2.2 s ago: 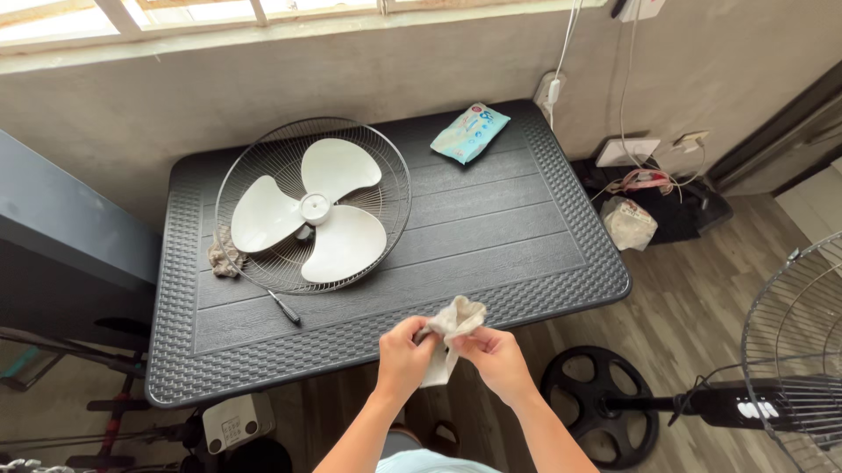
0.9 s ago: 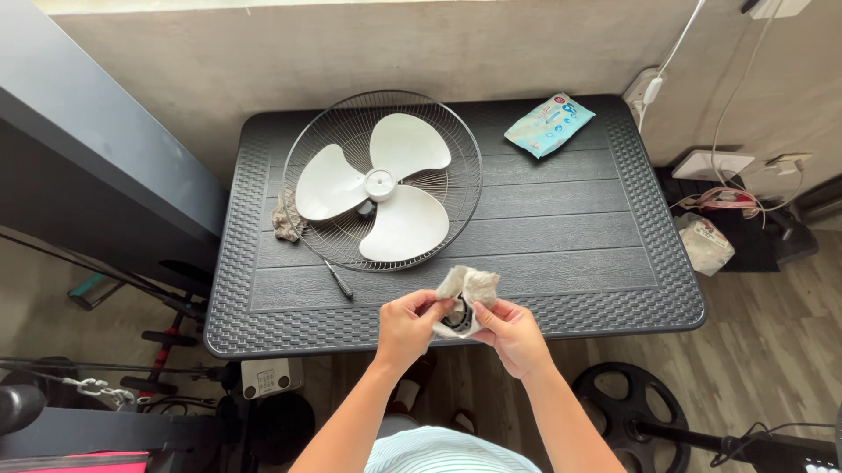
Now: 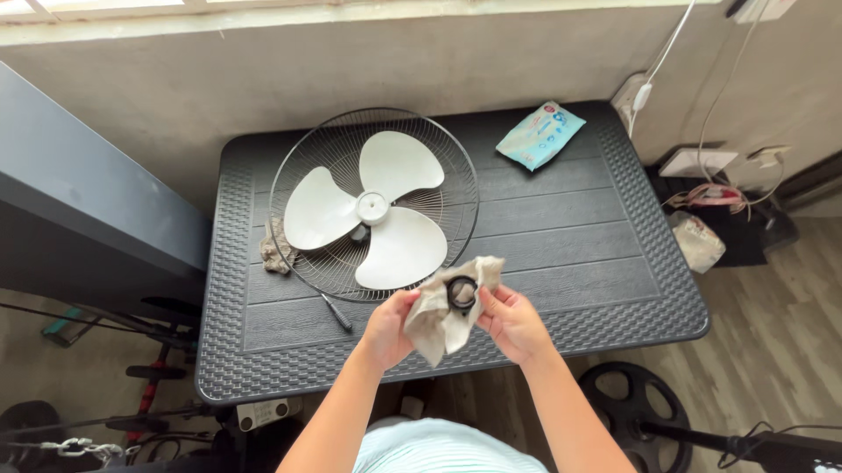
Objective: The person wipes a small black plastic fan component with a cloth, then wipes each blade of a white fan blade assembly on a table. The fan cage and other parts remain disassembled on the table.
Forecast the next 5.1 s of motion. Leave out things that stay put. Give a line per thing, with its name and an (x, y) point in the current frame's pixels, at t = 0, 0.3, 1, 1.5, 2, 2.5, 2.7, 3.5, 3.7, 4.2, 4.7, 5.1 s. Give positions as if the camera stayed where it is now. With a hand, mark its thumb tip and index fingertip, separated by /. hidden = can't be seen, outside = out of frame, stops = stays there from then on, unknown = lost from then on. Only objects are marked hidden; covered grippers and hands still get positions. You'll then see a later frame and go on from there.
soiled white cloth wipe: (447, 310) (470, 302) (519, 346) (522, 350) (506, 351) (511, 360) (505, 360) (495, 362) (495, 365) (499, 365) (499, 339) (477, 323)
black plastic lock nut: (460, 292) (472, 296) (492, 308) (508, 319) (500, 323) hidden hidden hidden hidden hidden (468, 339) (481, 313)
left hand: (413, 292)/(438, 291) (450, 305)/(459, 285) (492, 330)/(490, 318) (498, 346)/(508, 329) (485, 329)/(489, 325) (477, 346)/(487, 328) (486, 350)/(490, 324) (467, 336)/(470, 330) (470, 331)/(476, 333) (483, 352)/(485, 315) (466, 319)/(466, 317) (469, 297)/(457, 320)
right hand: (483, 289)/(469, 285) (485, 297)/(482, 282) (503, 355)/(505, 336) (511, 348)/(517, 334) (501, 362)/(500, 342) (502, 352)/(494, 340) (504, 351)/(494, 342) (488, 362)/(485, 347) (506, 359)/(495, 346) (515, 343)/(500, 339) (519, 338)/(534, 301) (484, 331)/(482, 315)

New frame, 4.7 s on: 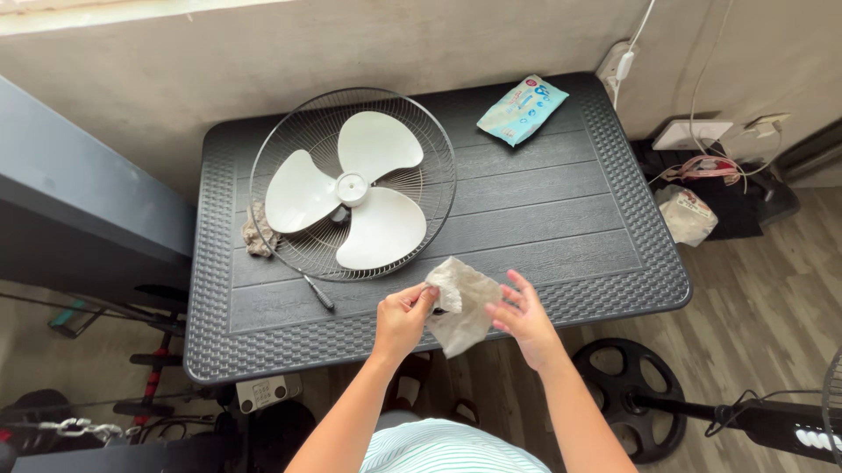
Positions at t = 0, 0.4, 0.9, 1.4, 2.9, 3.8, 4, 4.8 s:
soiled white cloth wipe: (462, 304) (440, 288) (439, 222) (447, 241) (451, 249) (530, 262) (530, 262) hidden
black plastic lock nut: (439, 309) (452, 284) (448, 284) (443, 284) (517, 280) (731, 427) (799, 462) outside
left hand: (437, 289)/(439, 287) (439, 268)/(430, 291) (430, 266)/(445, 252) (437, 270)/(441, 262) (453, 241)/(457, 244) (739, 466)/(801, 409) outside outside
right hand: (490, 306)/(508, 272) (455, 300)/(455, 286) (454, 281)/(450, 267) (456, 268)/(452, 276) (522, 274)/(513, 268) (705, 430)/(728, 406) (775, 460)/(792, 437) outside

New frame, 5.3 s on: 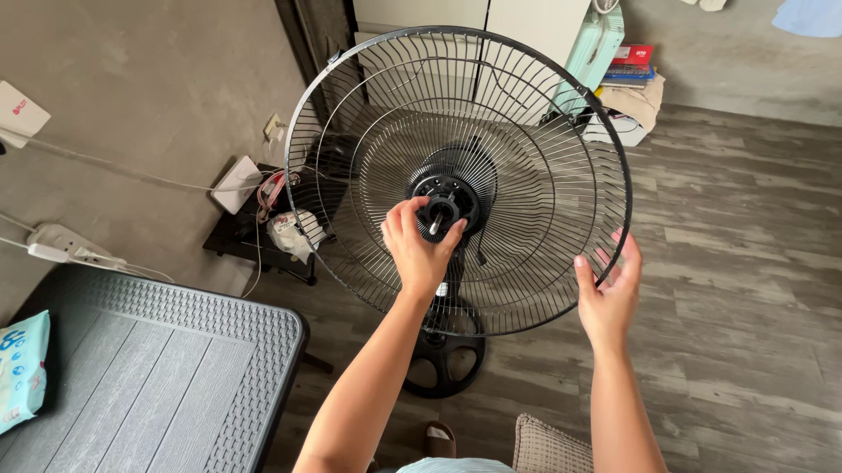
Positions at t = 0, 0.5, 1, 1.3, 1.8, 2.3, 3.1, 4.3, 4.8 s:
left hand: (461, 223)/(422, 200) (461, 220)/(419, 205) (460, 218)/(421, 201) (456, 226)/(426, 194) (446, 233)/(438, 197) (470, 233)/(413, 199) (430, 271)/(417, 227) (459, 223)/(424, 195) (469, 224)/(417, 199)
right hand: (578, 259)/(622, 232) (580, 259)/(597, 233) stops

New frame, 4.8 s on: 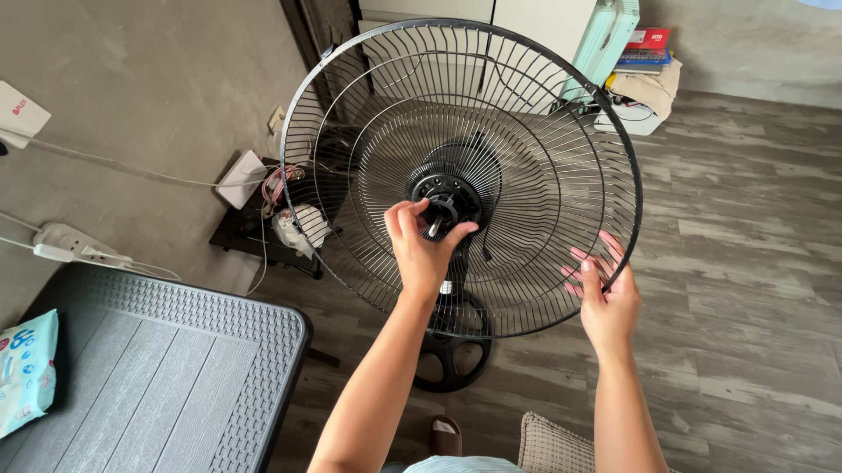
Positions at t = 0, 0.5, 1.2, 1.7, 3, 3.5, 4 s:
left hand: (472, 227)/(419, 200) (457, 245)/(426, 216) (426, 261)/(418, 217) (418, 261)/(412, 214) (460, 225)/(409, 194) (460, 233)/(420, 198) (459, 238)/(435, 196)

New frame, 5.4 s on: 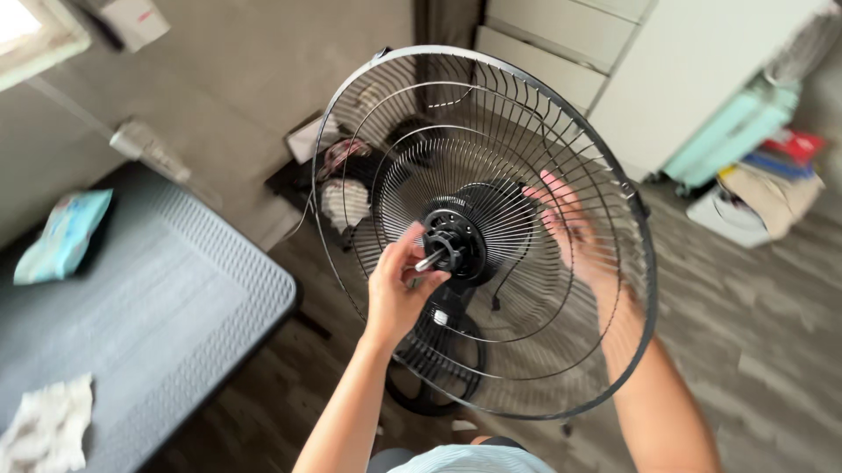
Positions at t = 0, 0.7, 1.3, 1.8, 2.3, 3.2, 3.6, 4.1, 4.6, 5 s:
black plastic lock nut: (443, 250) (438, 249) (443, 254) (439, 252) (449, 256) (443, 257) (445, 263) stops
black rear fan cage: (482, 233) (500, 249) (505, 250) (500, 253) (520, 251) (507, 249) (508, 257) (501, 247) (512, 250) (494, 245)
left hand: (444, 277)/(421, 227) (454, 263)/(425, 246) (465, 264)/(429, 232) (460, 259)/(426, 237) (466, 280)/(446, 233) (466, 275)/(395, 235) (464, 281)/(400, 237) (469, 277)/(403, 237) (489, 280)/(423, 237) (489, 275)/(427, 229)
right hand: (545, 211)/(527, 197) (619, 296)/(614, 215) (622, 297)/(611, 216) (614, 304)/(604, 234) (650, 271)/(644, 203) (637, 261)/(625, 205) (641, 285)/(635, 236) (635, 265)/(633, 212) (652, 257)/(648, 191) (632, 265)/(646, 208)

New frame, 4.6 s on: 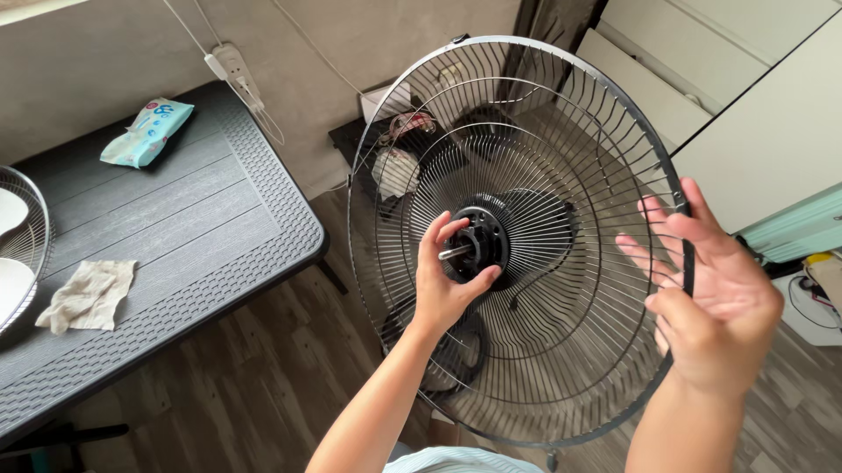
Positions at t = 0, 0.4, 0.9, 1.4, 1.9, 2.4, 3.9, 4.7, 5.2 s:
black plastic lock nut: (467, 250) (462, 248) (455, 237) (460, 233) (460, 233) (460, 233) (459, 239) stops
black rear fan cage: (516, 240) (504, 235) (496, 224) (492, 224) (486, 212) (485, 214) (496, 230) stops
left hand: (496, 272)/(445, 213) (498, 268)/(451, 207) (486, 259)/(451, 209) (385, 192)/(378, 161) (393, 109)/(394, 104) (392, 111)/(397, 110) (401, 104)/(399, 103) stops
right hand: (659, 291)/(674, 222) (636, 292)/(665, 237) (620, 298)/(671, 247) (645, 279)/(655, 260) (644, 281)/(656, 261) (646, 286)/(656, 266) (454, 254)/(473, 232) (451, 251)/(491, 226) (450, 251)/(483, 250)

